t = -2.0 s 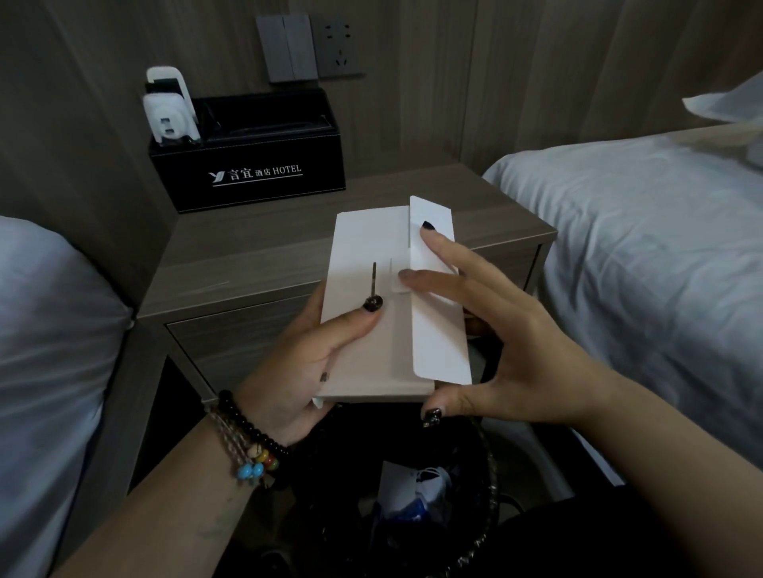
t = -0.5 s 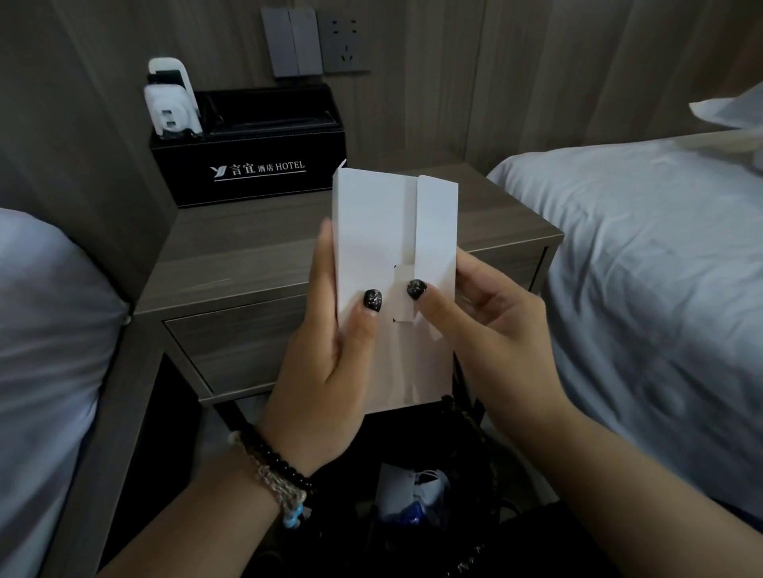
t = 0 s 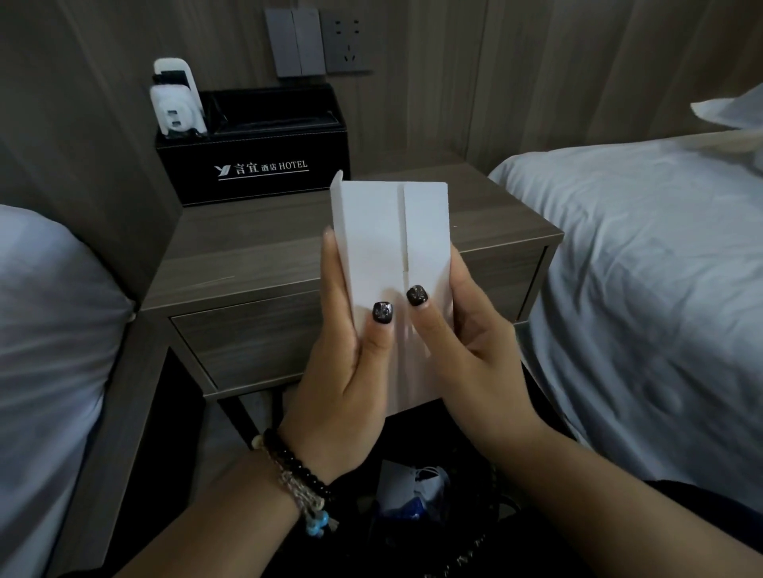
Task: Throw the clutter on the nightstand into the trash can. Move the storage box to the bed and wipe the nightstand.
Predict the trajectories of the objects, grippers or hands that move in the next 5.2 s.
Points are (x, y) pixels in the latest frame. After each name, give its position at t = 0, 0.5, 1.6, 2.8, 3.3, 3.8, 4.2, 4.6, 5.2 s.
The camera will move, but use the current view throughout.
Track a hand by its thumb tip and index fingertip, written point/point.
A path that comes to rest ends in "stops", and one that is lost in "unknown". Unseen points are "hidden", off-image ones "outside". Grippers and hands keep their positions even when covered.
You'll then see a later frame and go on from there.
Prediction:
white cardboard box: (395, 292) (375, 357) (390, 435) (397, 462) stops
black storage box with remotes: (254, 147) (254, 147) (254, 147) (254, 147) (254, 147) (254, 147) (259, 146) (258, 159) (184, 220)
left hand: (390, 299)/(331, 230) (365, 371)/(362, 319) (379, 454)/(363, 399) (396, 450)/(382, 421) (263, 314)/(278, 297) (210, 255)/(190, 217) (189, 239)/(174, 218) (147, 227)/(139, 211) (9, 191)/(80, 194)
right hand: (415, 298)/(415, 239) (416, 377)/(418, 311) (379, 511)/(381, 403) (463, 454)/(456, 363) (393, 422)/(391, 332) (262, 195)/(260, 150) (245, 166)/(270, 124) (246, 182)/(266, 135) (202, 182)/(219, 193)

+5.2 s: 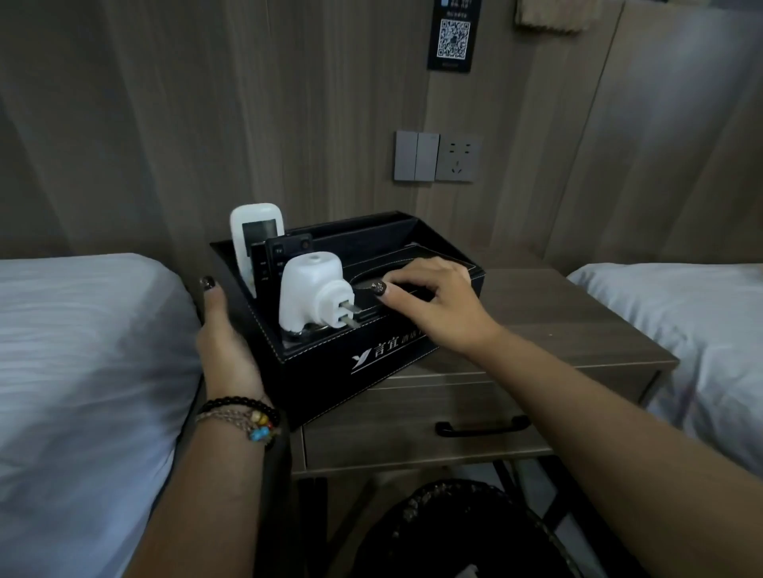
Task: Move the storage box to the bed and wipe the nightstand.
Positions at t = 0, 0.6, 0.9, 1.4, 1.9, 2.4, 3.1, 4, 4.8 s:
black storage box with remotes: (346, 310) (338, 331) (312, 336) (520, 309) outside outside outside hidden outside
left hand: (222, 272)/(255, 273) (231, 288)/(262, 328) (211, 300)/(227, 315) (566, 220)/(455, 262) outside/(731, 297) outside (752, 315)/(698, 276) (473, 224)/(472, 194) (447, 210)/(439, 192)
right hand: (379, 283)/(375, 289) (364, 322)/(382, 350) (361, 308)/(379, 336) (706, 268)/(642, 313) outside outside outside (572, 135)/(580, 123) (494, 63)/(516, 27)

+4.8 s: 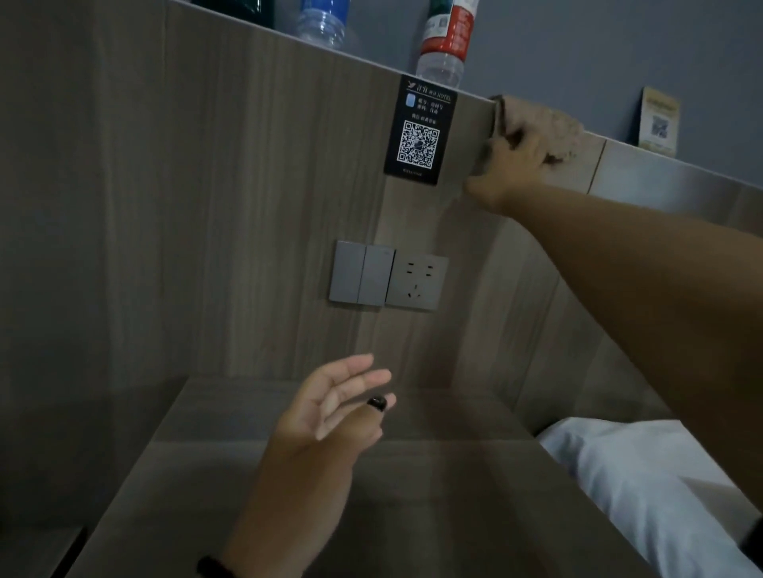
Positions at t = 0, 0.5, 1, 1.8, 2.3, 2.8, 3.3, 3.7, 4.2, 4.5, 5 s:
left hand: (392, 412)/(382, 365) (410, 427)/(409, 385) (532, 513)/(528, 433) unknown
right hand: (468, 178)/(494, 144) (517, 176)/(535, 128) (530, 182)/(556, 107) unknown

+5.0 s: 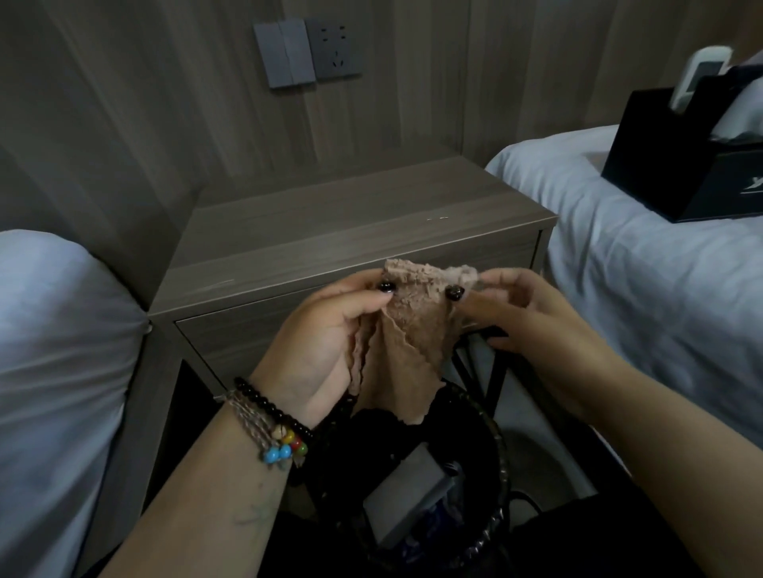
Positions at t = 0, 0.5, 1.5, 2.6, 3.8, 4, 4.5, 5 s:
beige cleaning cloth: (408, 337) (482, 247) (461, 218) (461, 227) (423, 169) (420, 165) (392, 164) (433, 198)
left hand: (388, 301)/(413, 277) (421, 231)/(437, 207) (389, 242)/(396, 214) (408, 249)/(419, 236) (402, 227)/(402, 225) (402, 222)/(402, 214) (390, 200)/(394, 194) (400, 197)/(379, 158)
right hand: (449, 300)/(464, 284) (499, 191)/(497, 193) (446, 217)/(451, 195) (426, 219)/(452, 217) (404, 165)/(420, 154) (400, 161)/(418, 151) (371, 158)/(387, 151) (402, 201)/(405, 180)

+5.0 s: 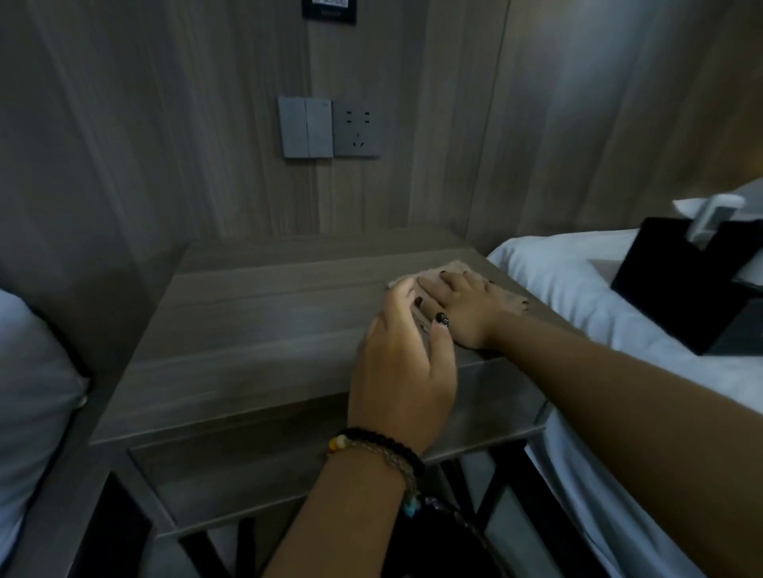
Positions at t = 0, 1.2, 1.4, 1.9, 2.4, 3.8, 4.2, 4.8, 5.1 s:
beige cleaning cloth: (453, 298) (389, 291) (387, 273) (370, 247) (339, 248) (211, 383) (205, 338) (214, 274) (215, 262)
left hand: (445, 319)/(421, 269) (304, 359)/(305, 328) (298, 366)/(299, 346) (276, 350)/(279, 338) (281, 351)/(278, 346) (28, 362)/(85, 363) (33, 378)/(97, 388) (120, 344)/(140, 338) (135, 334)/(155, 338)
right hand: (421, 298)/(421, 273) (356, 290)/(362, 268) (353, 272)/(361, 254) (343, 242)/(359, 232) (306, 249)/(321, 236) (138, 407)/(149, 353) (153, 351)/(159, 315) (177, 279)/(187, 257) (181, 266)/(193, 247)

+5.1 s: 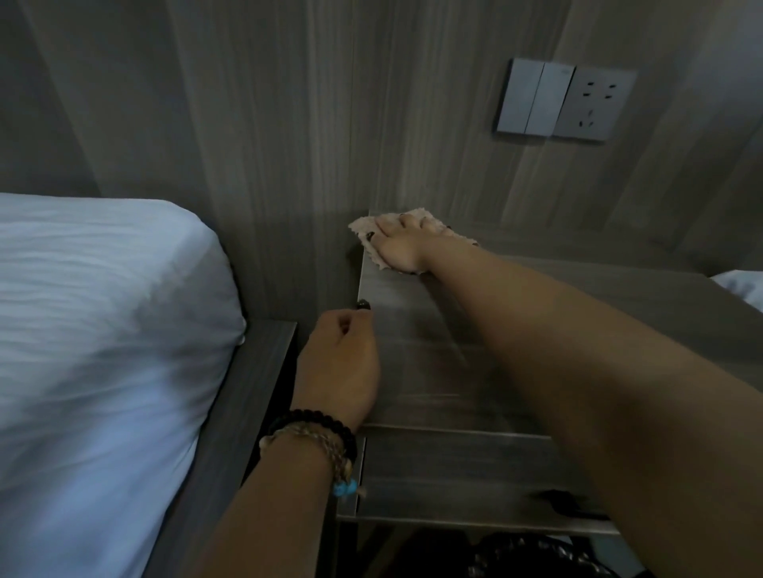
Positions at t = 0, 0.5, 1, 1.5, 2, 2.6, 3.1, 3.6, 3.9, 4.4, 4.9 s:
beige cleaning cloth: (403, 236) (444, 240) (474, 308) (522, 374) (530, 324) (486, 242) (535, 248) (601, 338) (680, 388) (663, 346) (574, 268)
left hand: (360, 303)/(368, 310) (362, 313)/(370, 312) (375, 311)/(382, 317) (425, 341)/(398, 308) (467, 358)/(450, 340) (519, 368)/(486, 356) (550, 372)/(517, 359) (540, 357)/(526, 318) (587, 399)/(569, 350) (591, 373)/(546, 333) (624, 371)/(564, 336)
right hand: (375, 234)/(380, 216) (414, 233)/(429, 220) (432, 306)/(436, 273) (474, 370)/(467, 318) (492, 321)/(490, 283) (467, 237)/(470, 221) (507, 242)/(517, 227) (564, 327)/(561, 291) (639, 369)/(621, 323) (619, 337)/(612, 299) (549, 263)/(556, 244)

